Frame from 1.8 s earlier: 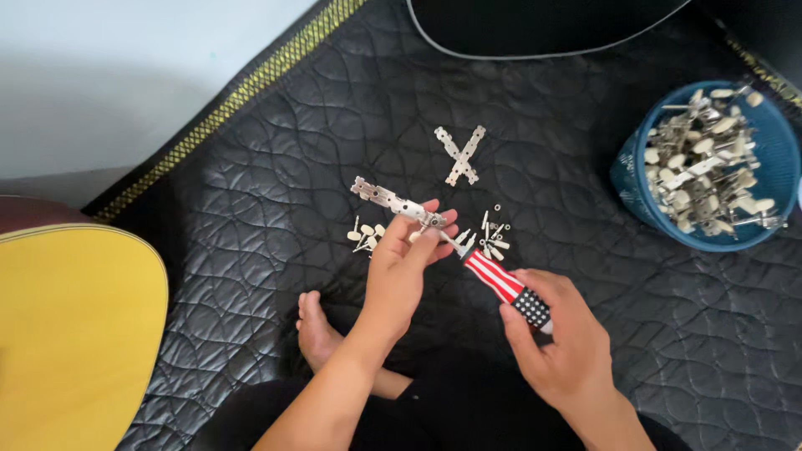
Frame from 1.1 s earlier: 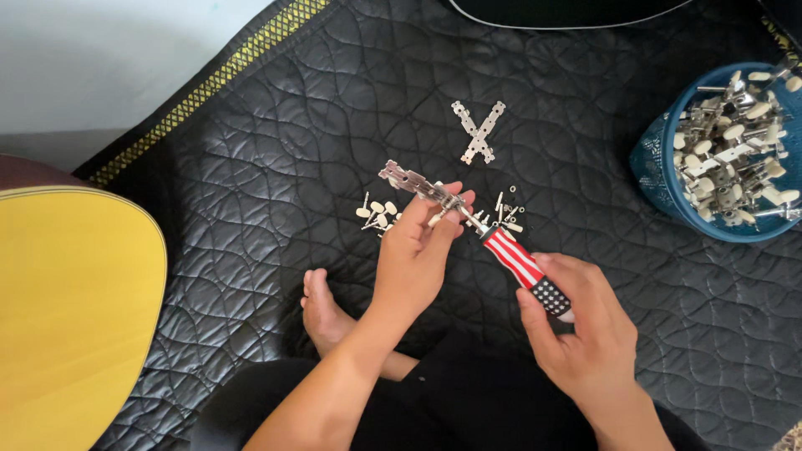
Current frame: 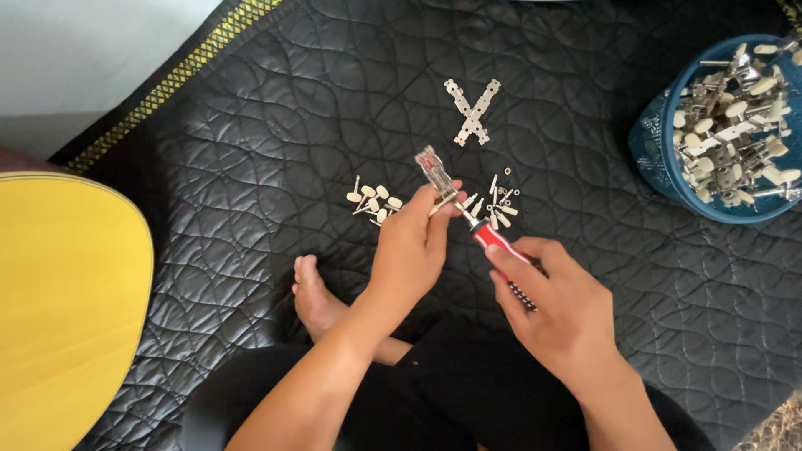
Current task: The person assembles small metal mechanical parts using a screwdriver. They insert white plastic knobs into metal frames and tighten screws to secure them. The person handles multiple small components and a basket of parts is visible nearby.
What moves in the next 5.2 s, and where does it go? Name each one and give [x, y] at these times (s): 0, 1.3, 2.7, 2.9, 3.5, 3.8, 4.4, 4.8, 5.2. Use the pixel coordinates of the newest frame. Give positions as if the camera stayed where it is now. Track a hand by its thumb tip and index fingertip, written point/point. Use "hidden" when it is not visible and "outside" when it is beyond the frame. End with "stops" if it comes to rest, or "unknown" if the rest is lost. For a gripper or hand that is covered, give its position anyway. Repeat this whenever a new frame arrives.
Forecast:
flag-patterned screwdriver: [500, 252] [537, 230] [538, 239] [537, 230] stops
metal tuner plate with white knob: [437, 177] [461, 197] [466, 203] [465, 204] stops
left hand: [448, 208]/[459, 185] [478, 237]/[489, 235] stops
right hand: [504, 271]/[493, 248] [589, 245]/[590, 222] [556, 241]/[584, 236] [559, 243]/[576, 229] [555, 238]/[572, 218] [554, 239]/[571, 217] [563, 246]/[573, 220] [549, 240]/[570, 227] [554, 233]/[572, 224]

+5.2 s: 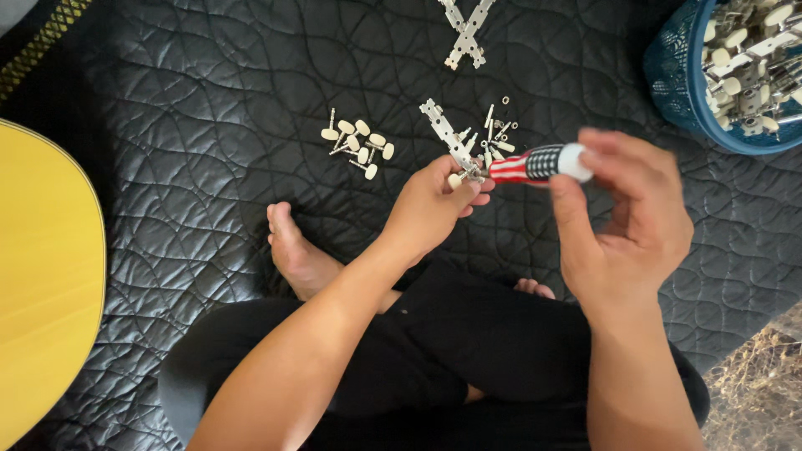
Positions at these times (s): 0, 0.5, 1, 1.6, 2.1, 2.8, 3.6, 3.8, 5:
right hand: [563, 171]/[585, 158] [558, 173]/[583, 152] [577, 175]/[584, 145] [579, 171]/[585, 146] [543, 173]/[572, 163] [558, 173]/[568, 147] [532, 183]/[570, 157] [564, 174]/[563, 162] [551, 172]/[579, 158]

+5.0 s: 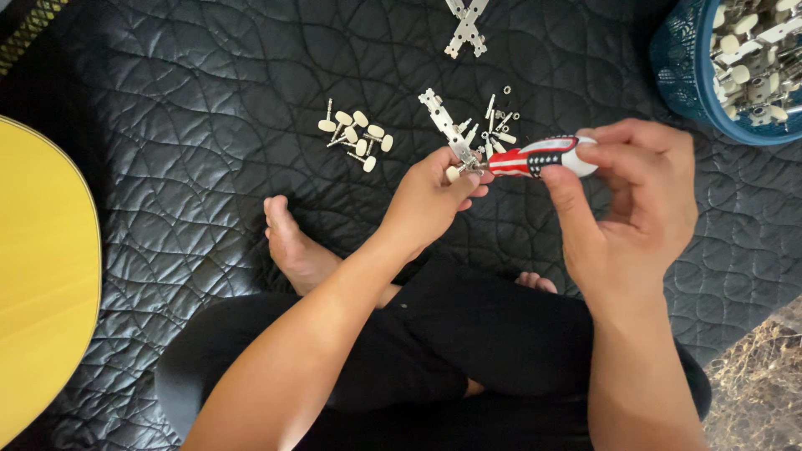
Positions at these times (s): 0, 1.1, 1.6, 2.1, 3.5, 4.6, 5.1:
right hand: [555, 163]/[585, 148] [580, 159]/[589, 129] [557, 159]/[586, 141] [569, 167]/[585, 140] [552, 167]/[583, 143] [571, 161]/[589, 131] [549, 160]/[581, 142]

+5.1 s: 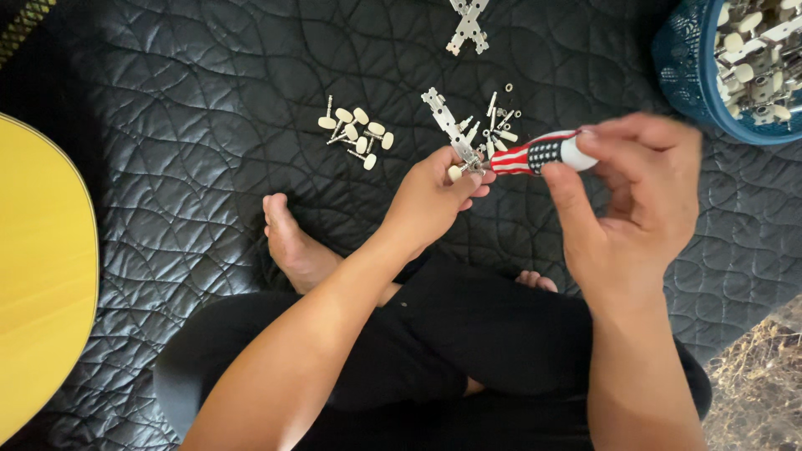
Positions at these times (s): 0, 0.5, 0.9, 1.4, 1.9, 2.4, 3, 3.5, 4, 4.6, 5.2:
right hand: [552, 158]/[586, 140] [580, 160]/[596, 125] [562, 159]/[584, 134] [582, 157]/[592, 128] [548, 160]/[586, 148] [583, 159]/[588, 130] [570, 154]/[604, 123] [550, 161]/[584, 141] [557, 154]/[575, 131] [549, 156]/[577, 136] [547, 158]/[575, 137]

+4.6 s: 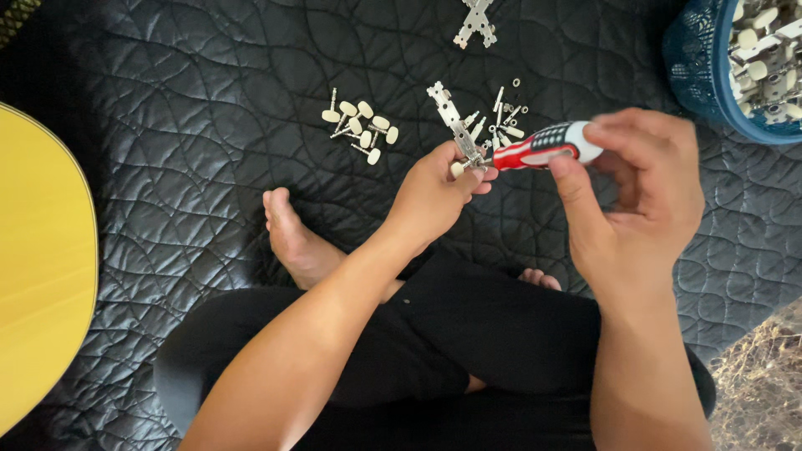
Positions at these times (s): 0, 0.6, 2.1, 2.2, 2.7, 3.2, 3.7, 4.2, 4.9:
flag-patterned screwdriver: [543, 148] [542, 148] [541, 143] [538, 150] [539, 145] [558, 155] [731, 325] [674, 278] [615, 206]
metal tuner plate with white knob: [455, 121] [454, 122] [452, 123] [452, 122] [453, 126] [450, 113] [437, 151] [436, 141] [452, 135]
left hand: [477, 171]/[484, 169] [477, 170]/[487, 164] [476, 172]/[484, 168] [475, 169]/[485, 159] [476, 173]/[486, 165] [476, 161]/[484, 150] [487, 193]/[487, 159] [478, 186]/[480, 150] [477, 173]/[479, 154]
right hand: [561, 152]/[591, 132] [559, 154]/[588, 133] [559, 158]/[594, 121] [558, 153]/[589, 136] [575, 158]/[589, 127] [579, 169]/[631, 140] [614, 258]/[669, 264] [627, 242]/[658, 218] [597, 194]/[607, 176]

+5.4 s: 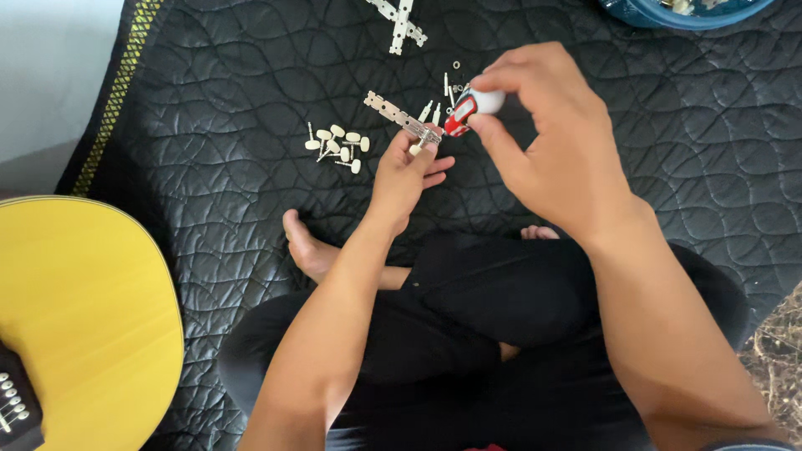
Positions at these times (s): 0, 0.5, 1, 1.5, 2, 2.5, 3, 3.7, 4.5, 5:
flag-patterned screwdriver: [466, 110] [490, 115] [507, 178] [508, 123] stops
metal tuner plate with white knob: [403, 119] [377, 104] [360, 103] [384, 136] [395, 130] [388, 128] [398, 133] [394, 139] stops
left hand: [432, 146]/[439, 130] [409, 136]/[414, 125] [392, 117]/[409, 105] [409, 120]/[405, 106] [384, 119]/[405, 97] [377, 116]/[399, 89] [388, 124]/[413, 96] [391, 132]/[409, 102] [384, 136]/[408, 109] [393, 136]/[409, 109]
right hand: [478, 116]/[477, 84] [497, 104]/[494, 71] [496, 134]/[508, 111] [421, 144]/[426, 120] [431, 118]/[436, 132] [407, 143]/[433, 130] [441, 118]/[439, 152] [435, 149]/[452, 131] [433, 146]/[456, 132] [440, 124]/[424, 159]

